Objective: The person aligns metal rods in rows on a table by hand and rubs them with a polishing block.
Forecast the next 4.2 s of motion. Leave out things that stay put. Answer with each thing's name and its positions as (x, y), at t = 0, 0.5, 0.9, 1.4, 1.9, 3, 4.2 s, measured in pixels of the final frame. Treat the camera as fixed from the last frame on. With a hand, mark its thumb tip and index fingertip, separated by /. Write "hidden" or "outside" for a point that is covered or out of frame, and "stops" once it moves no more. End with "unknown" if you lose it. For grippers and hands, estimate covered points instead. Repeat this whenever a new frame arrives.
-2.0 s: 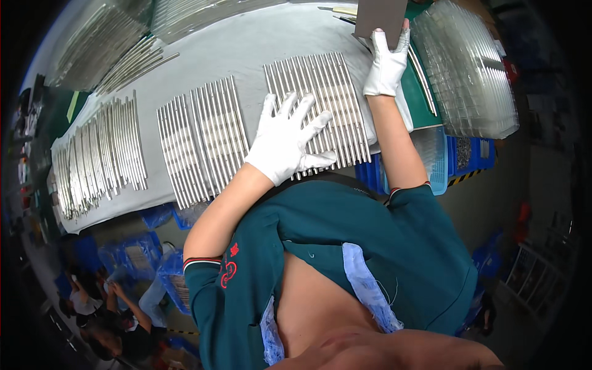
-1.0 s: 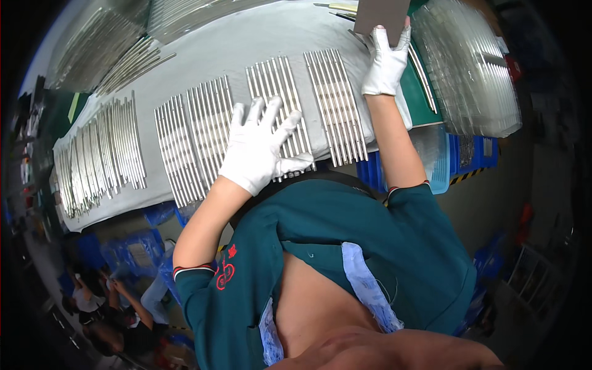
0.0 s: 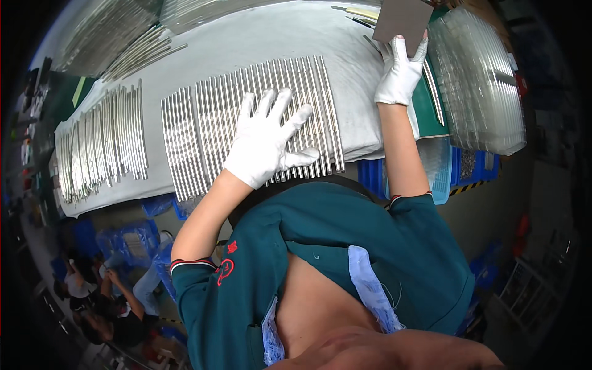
gray polishing block: (402, 23) (400, 21) (398, 25) (401, 21) (404, 22) (398, 18) (380, 15)
row of shiny metal rods: (252, 125) (262, 123) (269, 122) (268, 123) (265, 124) (275, 122) (269, 124)
left hand: (314, 161)/(311, 105) (348, 160)/(348, 108) (281, 146)/(262, 99) (238, 135)/(206, 101) (240, 125)/(200, 95) (215, 124)/(192, 115) (223, 83)/(216, 66)
right hand: (393, 34)/(421, 28) (392, 34)/(418, 27) (393, 35)/(418, 27) (393, 34)/(418, 27) (397, 36)/(421, 29) (390, 33)/(415, 23) (374, 30)/(405, 17)

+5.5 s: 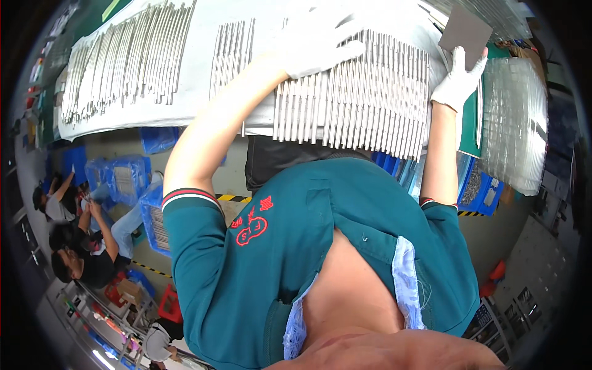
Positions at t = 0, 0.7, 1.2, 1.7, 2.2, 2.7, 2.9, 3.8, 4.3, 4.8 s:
gray polishing block: (465, 35) (464, 36) (461, 49) (471, 62) (469, 63) hidden hidden hidden hidden (477, 61)
left hand: (356, 39)/(354, 11) (362, 45)/(365, 24) (402, 71)/(406, 41) (364, 53)/(363, 32) (405, 67)/(402, 40) (413, 84)/(415, 58) (422, 105)/(431, 83) (415, 103)/(424, 83) (383, 96)/(402, 79) (367, 60)/(370, 35)
right hand: (458, 43)/(481, 47) (455, 45)/(483, 47) (457, 47)/(480, 45) (461, 50)/(484, 48) (460, 48)/(483, 47) (467, 51)/(486, 51) (474, 54)/(489, 58) (470, 50)/(488, 52) (468, 49)/(487, 50) (471, 55)/(490, 55)

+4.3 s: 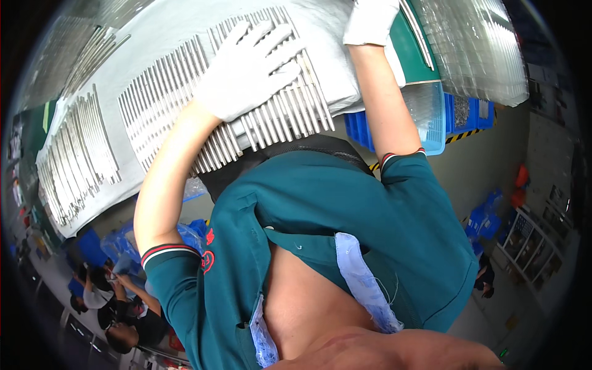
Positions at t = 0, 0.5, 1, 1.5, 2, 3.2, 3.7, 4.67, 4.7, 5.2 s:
gray polishing block: hidden outside outside outside outside (207, 109) (203, 149) (220, 132) (218, 132) (201, 126)
row of shiny metal rods: (227, 92) (228, 98) (222, 100) (224, 96) (222, 94) (228, 95) (224, 94) (215, 102) stops
left hand: (288, 71)/(300, 41) (243, 50)/(240, 20) (258, 49)/(251, 11) (177, 86)/(160, 56) (169, 87)/(153, 60) (209, 154)/(218, 160) (217, 164)/(228, 162) (223, 171)/(227, 169) stops
right hand: outside outside outside outside outside (233, 121)/(205, 83) (228, 152)/(191, 137) (250, 139)/(214, 125) (248, 138)/(211, 123) (237, 127)/(198, 100)

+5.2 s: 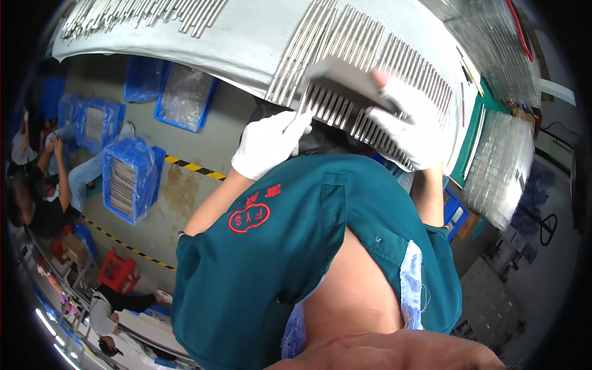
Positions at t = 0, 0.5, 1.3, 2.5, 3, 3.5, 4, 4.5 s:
gray polishing block: (350, 83) (486, 83) (468, 78) (475, 82) (477, 84) (474, 82) (473, 83) (478, 100)
left hand: (309, 127)/(303, 127) (291, 112)/(291, 129) (288, 36)/(285, 25) (361, 28)/(358, 8) (357, 28)/(354, 1) (418, 72)/(424, 45) (386, 52)/(392, 27) (442, 110)/(457, 83)
right hand: (374, 113)/(377, 70) (472, 93)/(500, 95) (459, 89)/(485, 91) (467, 89)/(488, 94) (467, 88)/(487, 94) (467, 88)/(488, 94) (466, 89)/(487, 95) (475, 99)/(491, 104)

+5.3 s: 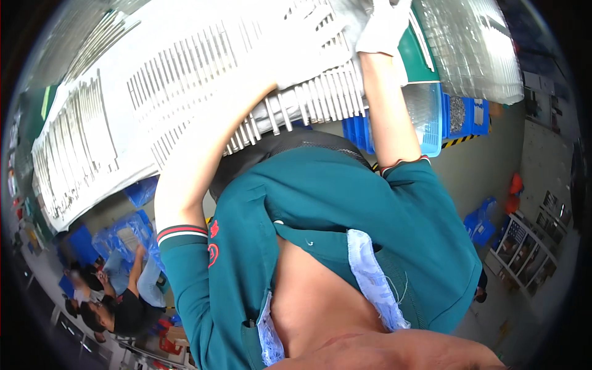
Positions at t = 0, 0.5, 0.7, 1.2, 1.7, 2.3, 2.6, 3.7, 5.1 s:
gray polishing block: hidden hidden hidden outside outside outside outside outside (223, 1)
row of shiny metal rods: (245, 81) (252, 78) (248, 78) (238, 78) (233, 80) (236, 84) (233, 88) stops
left hand: (338, 48)/(335, 18) (321, 61)/(326, 26) (346, 65)/(349, 35) (294, 110)/(282, 65) (316, 136)/(324, 94) (315, 135)/(326, 95) (314, 134)/(337, 112) (342, 130)/(368, 109) (281, 149)/(299, 118)
right hand: outside outside outside outside outside outside outside outside (232, 2)/outside

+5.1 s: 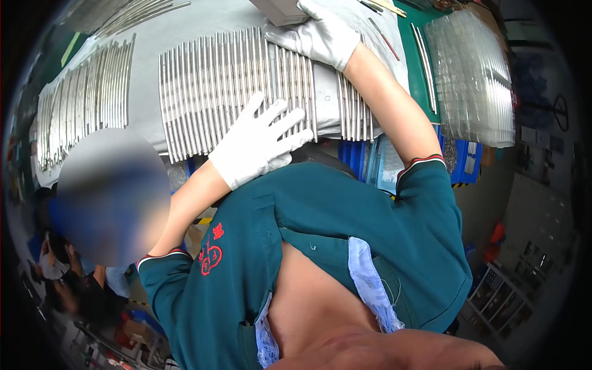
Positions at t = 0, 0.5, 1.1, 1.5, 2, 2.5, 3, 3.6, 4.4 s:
gray polishing block: (280, 9) (315, 1) (236, 14) (269, 10) (241, 15) (281, 9) (290, 19) (268, 53) (296, 11)
row of shiny metal rods: (264, 91) (254, 92) (252, 91) (254, 92) (252, 92) (252, 91) (256, 91) (250, 92) (245, 92)
left hand: (288, 159)/(312, 133) (290, 152)/(312, 123) (262, 152)/(271, 120) (285, 151)/(301, 127) (265, 155)/(274, 127) (255, 142)/(259, 117) (253, 140)/(261, 114) (258, 143)/(251, 129) (263, 144)/(251, 131)
right hand: (288, 13)/outside outside (229, 25)/outside (262, 21)/outside (241, 25)/outside outside (314, 22)/outside (287, 61)/(269, 28) (314, 19)/outside

